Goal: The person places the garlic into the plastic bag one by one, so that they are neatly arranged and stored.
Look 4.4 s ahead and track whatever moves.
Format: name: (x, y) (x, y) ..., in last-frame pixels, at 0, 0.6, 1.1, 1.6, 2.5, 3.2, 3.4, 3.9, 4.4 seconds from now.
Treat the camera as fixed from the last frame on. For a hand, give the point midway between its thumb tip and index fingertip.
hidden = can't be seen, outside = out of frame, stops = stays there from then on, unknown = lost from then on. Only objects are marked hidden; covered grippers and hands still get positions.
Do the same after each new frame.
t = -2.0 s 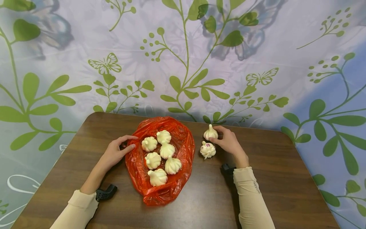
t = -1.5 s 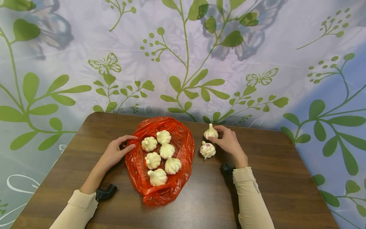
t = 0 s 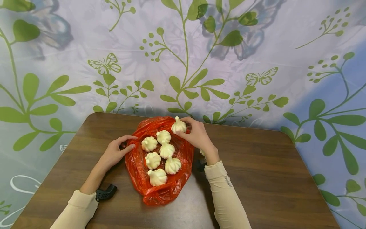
right hand: (181, 127) (178, 133) (178, 133) (180, 130) (195, 134) (224, 136) (223, 137) (212, 144) (210, 149)

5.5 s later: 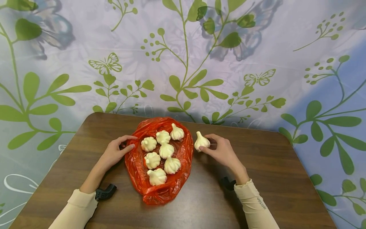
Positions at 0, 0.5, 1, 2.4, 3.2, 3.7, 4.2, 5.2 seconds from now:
garlic bulb with purple marks: (202, 142) (198, 142) (189, 144) (182, 150) stops
right hand: (204, 144) (200, 144) (191, 145) (185, 151) (186, 151) (193, 148) (217, 149) (228, 157)

